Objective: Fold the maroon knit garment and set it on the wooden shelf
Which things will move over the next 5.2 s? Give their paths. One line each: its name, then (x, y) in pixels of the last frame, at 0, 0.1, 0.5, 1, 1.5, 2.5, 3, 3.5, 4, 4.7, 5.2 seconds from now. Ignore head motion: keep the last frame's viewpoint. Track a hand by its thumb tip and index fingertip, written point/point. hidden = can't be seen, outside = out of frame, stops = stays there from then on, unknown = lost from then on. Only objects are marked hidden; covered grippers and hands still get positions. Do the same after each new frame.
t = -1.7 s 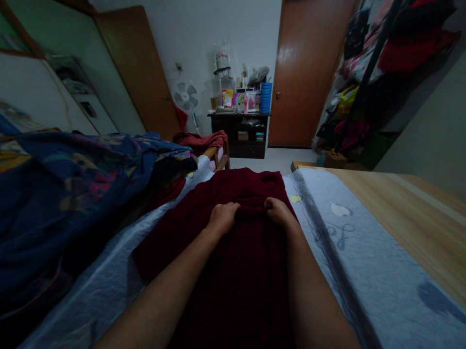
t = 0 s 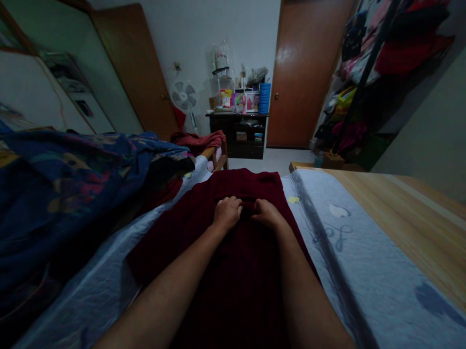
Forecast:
maroon knit garment: (237, 247) (236, 247) (234, 252) (225, 254) (222, 254) (221, 255) (223, 255) stops
left hand: (241, 208)/(241, 207) (241, 207)/(241, 207) (227, 257)/(234, 228) (186, 234)/(203, 225) (160, 185)/(163, 179) (166, 208)/(176, 205) (179, 220)/(184, 213) (171, 216)/(181, 214) (174, 246)/(180, 237) (173, 204)/(178, 191) (184, 273)/(197, 247)
right hand: (255, 217)/(256, 211) (253, 217)/(254, 211) (251, 212)/(247, 209) (254, 212)/(247, 210) (256, 213)/(250, 216) (257, 214)/(252, 215) (259, 211)/(256, 211) (260, 212)/(256, 211) (258, 215)/(252, 217) (274, 196)/(271, 193) (268, 202)/(264, 199)

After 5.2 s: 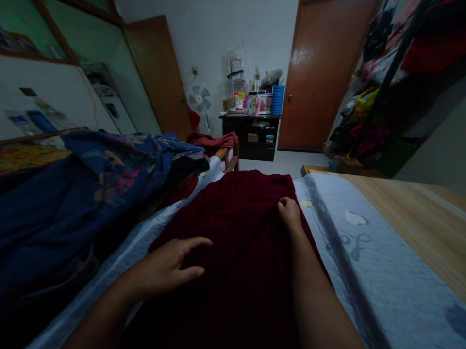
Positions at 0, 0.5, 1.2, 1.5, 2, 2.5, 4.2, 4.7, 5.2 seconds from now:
maroon knit garment: (236, 252) (236, 253) (237, 236) (239, 253) (241, 256) (243, 256) (237, 246) stops
left hand: (201, 264)/(212, 242) (198, 242)/(200, 223) (267, 274)/(273, 268) (254, 228)/(249, 218) (258, 233)/(254, 217) (258, 226)/(253, 218) (234, 219)/(235, 214) (228, 229)/(230, 212) (232, 213)/(235, 211)
right hand: (279, 204)/(275, 201) (277, 205)/(271, 205) (274, 206)/(277, 207) (286, 209)/(281, 204) (289, 208)/(284, 204) (269, 205)/(268, 195) (266, 204)/(270, 198) (278, 198)/(277, 193) (268, 203)/(270, 198)

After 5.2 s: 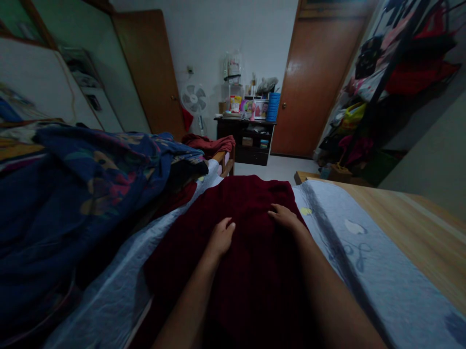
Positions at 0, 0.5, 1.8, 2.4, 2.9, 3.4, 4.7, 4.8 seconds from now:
right hand: (269, 211)/(271, 205) (261, 203)/(262, 196) (279, 192)/(275, 187) (274, 194)/(273, 192) (281, 225)/(279, 221) (284, 229)/(277, 224) (278, 229)/(272, 219) (278, 230)/(272, 219)

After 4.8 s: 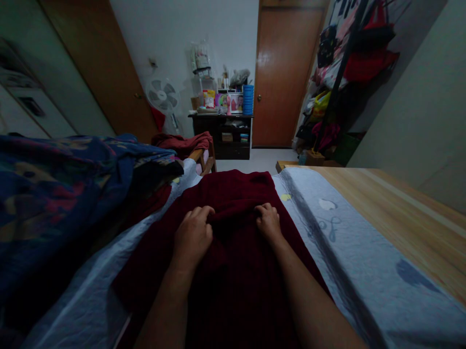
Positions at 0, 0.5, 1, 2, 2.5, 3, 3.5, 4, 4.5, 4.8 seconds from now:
maroon knit garment: (226, 254) (226, 256) (224, 255) (224, 256) (224, 255) (224, 259) (221, 272) (214, 283) (211, 276) (217, 298)
left hand: (207, 227)/(216, 216) (206, 224)/(214, 216) (209, 223)/(215, 218) (219, 235)/(220, 228) (217, 232)/(216, 225) (214, 228)/(214, 225) (213, 239)/(211, 228) (178, 312)/(195, 253) (145, 262)/(157, 236) (141, 231)/(144, 221)
right hand: (261, 219)/(254, 210) (260, 216)/(255, 216) (250, 222)/(247, 220) (242, 227)/(241, 220) (243, 227)/(243, 225) (243, 228)/(240, 226) (238, 228)/(237, 231) (224, 317)/(224, 251) (189, 311)/(187, 270) (151, 321)/(157, 280)

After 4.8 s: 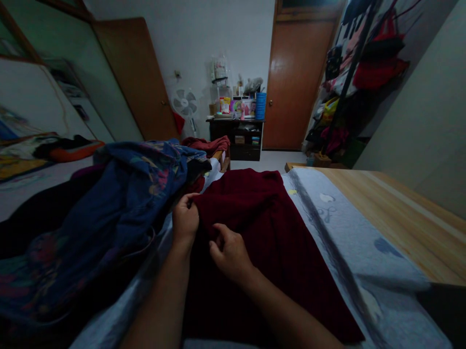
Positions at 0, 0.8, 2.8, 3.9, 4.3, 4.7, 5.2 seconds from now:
left hand: (200, 200)/(200, 195) (216, 227)/(215, 219) (196, 222)/(201, 217) (214, 212)/(217, 205) (241, 202)/(240, 203) (244, 199)/(237, 203) (245, 209)/(241, 207)
right hand: (213, 244)/(212, 226) (224, 243)/(219, 228) (268, 209)/(268, 203) (267, 209)/(268, 204) (267, 210)/(265, 206) (263, 209)/(261, 207) (265, 207)/(261, 207)

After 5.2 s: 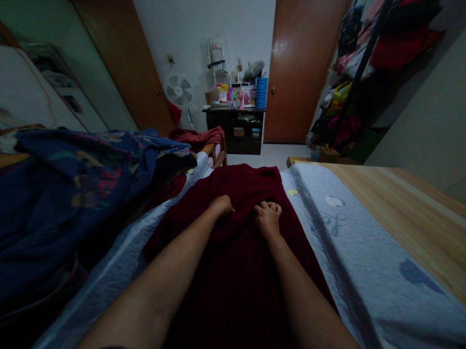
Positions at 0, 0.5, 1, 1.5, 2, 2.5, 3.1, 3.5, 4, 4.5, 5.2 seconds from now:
left hand: (235, 214)/(230, 211) (225, 190)/(224, 187) (243, 200)/(245, 200) (241, 209)/(243, 203) (226, 209)/(224, 205) (220, 194)/(222, 195) (208, 225)/(206, 214) (202, 194)/(203, 194) (207, 221)/(203, 217) (188, 226)/(199, 222) (187, 232)/(185, 212)
right hand: (257, 212)/(253, 212) (258, 215)/(253, 213) (256, 216)/(253, 213) (255, 215)/(250, 215) (247, 219)/(244, 221) (250, 223)/(249, 221) (243, 222)/(241, 225) (250, 219)/(243, 221) (238, 235)/(237, 228) (243, 229)/(237, 228) (233, 241)/(229, 233)

